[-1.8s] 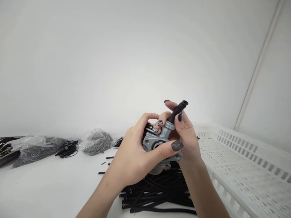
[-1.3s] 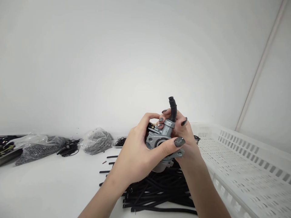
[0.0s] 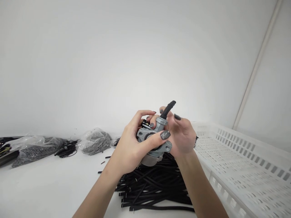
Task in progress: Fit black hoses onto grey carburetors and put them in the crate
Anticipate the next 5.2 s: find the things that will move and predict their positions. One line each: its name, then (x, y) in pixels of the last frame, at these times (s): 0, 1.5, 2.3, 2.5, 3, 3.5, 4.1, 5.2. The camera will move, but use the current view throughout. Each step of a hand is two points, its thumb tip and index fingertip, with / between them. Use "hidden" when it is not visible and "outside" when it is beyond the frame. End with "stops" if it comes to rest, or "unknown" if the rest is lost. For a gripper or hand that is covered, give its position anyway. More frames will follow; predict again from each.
left hand: (166, 132)/(158, 117) (168, 135)/(160, 118) (168, 135)/(159, 119) (168, 135)/(159, 119) (169, 134)/(161, 119) (171, 134)/(160, 117) (170, 137)/(164, 120) (169, 139)/(156, 112)
right hand: (173, 115)/(160, 112) (175, 119)/(160, 116) (170, 124)/(152, 109) (174, 118)/(159, 118) (166, 125)/(154, 122) (164, 119)/(154, 118) (180, 116)/(161, 116) (173, 118)/(163, 120)

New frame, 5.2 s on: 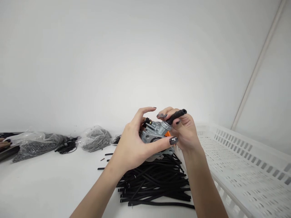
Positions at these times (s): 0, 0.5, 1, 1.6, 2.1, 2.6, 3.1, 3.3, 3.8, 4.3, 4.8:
grey carburetor with black elbow cap: (156, 137) (152, 131) (160, 133) (121, 113) (105, 112) (109, 113) (124, 116) (128, 118) (138, 121) (134, 118) (133, 118)
black rubber hose with clip: hidden hidden hidden hidden (158, 149) (164, 122) (176, 107) (174, 108) (185, 117) (193, 110) (187, 112)
left hand: (169, 137)/(156, 111) (165, 126)/(150, 106) (154, 120)/(159, 111) (106, 99)/(121, 99) (86, 98)/(101, 99) (94, 98)/(105, 101) (114, 103)/(119, 105) (120, 104)/(122, 107) (134, 105)/(130, 103) (131, 103)/(129, 103) (131, 104)/(127, 103)
right hand: (174, 117)/(164, 119) (159, 117)/(152, 114) (165, 113)/(157, 116) (152, 119)/(150, 119) (157, 148)/(156, 147) (163, 116)/(163, 114) (189, 100)/(190, 100) (187, 100)/(187, 101) (155, 111)/(157, 110) (170, 106)/(168, 113) (152, 119)/(154, 122)

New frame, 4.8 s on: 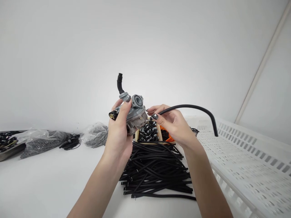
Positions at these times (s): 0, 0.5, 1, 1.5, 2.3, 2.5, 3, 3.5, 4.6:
grey carburetor with black elbow cap: (133, 114) (129, 112) (126, 111) (135, 114) (138, 117) (137, 117) (146, 127) (141, 117) (132, 113)
black rubber hose with clip: (190, 106) (191, 115) (186, 129) (168, 99) (150, 101) (147, 101) (150, 113) (134, 105) (143, 114)
left hand: (130, 99)/(126, 98) (129, 97)/(120, 98) (132, 98)/(116, 98) (133, 100)/(131, 100) (122, 92)/(136, 98) (112, 89)/(137, 98) (133, 99)/(148, 106) unknown
right hand: (153, 113)/(154, 117) (147, 114)/(152, 120) (141, 115)/(147, 122) (155, 109)/(156, 108) (151, 116)/(152, 106) (150, 119)/(152, 102) (153, 140)/(145, 103) (152, 114)/(147, 106) (152, 115)/(146, 118)

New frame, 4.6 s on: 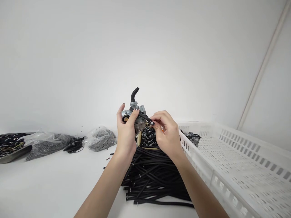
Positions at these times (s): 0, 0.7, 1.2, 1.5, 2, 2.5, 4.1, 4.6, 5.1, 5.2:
grey carburetor with black elbow cap: (136, 118) (142, 120) (145, 122) (160, 136) (145, 120) (180, 92) hidden (203, 138) stops
black rubber hose with clip: (146, 119) (148, 119) (148, 126) (159, 148) (146, 122) (181, 93) hidden hidden hidden hidden
left hand: (137, 108)/(124, 104) (138, 108)/(133, 105) (137, 104)/(145, 108) (151, 111)/(163, 120) (131, 106)/(136, 108) (127, 102)/(125, 99) (133, 107)/(133, 105) (129, 106)/(130, 104) (131, 106)/(132, 106) (132, 107)/(133, 106)
right hand: (155, 120)/(149, 122) (148, 120)/(146, 109) (159, 112)/(151, 107) (164, 111)/(159, 113) (142, 129)/(150, 105) (180, 98)/(184, 87) unknown

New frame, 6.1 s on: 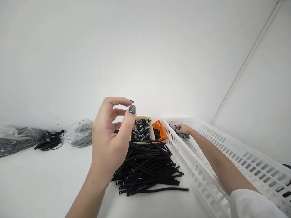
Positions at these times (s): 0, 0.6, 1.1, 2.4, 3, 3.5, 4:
left hand: (133, 106)/(134, 107) (143, 110)/(142, 110) (141, 111)/(140, 109) (147, 111)/(144, 109) (146, 111)/(145, 110) (148, 112)/(146, 111) (149, 112)/(147, 111)
right hand: (177, 131)/(175, 127) (175, 131)/(175, 127) (182, 126)/(182, 124) (173, 137)/(167, 131) (172, 137)/(166, 130) (184, 140)/(173, 127) (181, 138)/(174, 128)

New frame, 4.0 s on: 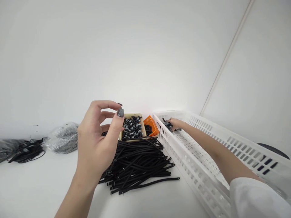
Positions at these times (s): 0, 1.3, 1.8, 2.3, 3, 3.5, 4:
left hand: (123, 110)/(122, 110) (122, 115)/(122, 113) (125, 115)/(124, 114) stops
right hand: (173, 132)/(166, 122) (178, 123)/(178, 121) (180, 123)/(180, 121) (176, 122)/(176, 119) (169, 125)/(169, 123) (169, 126)/(169, 122) (170, 123)/(170, 119)

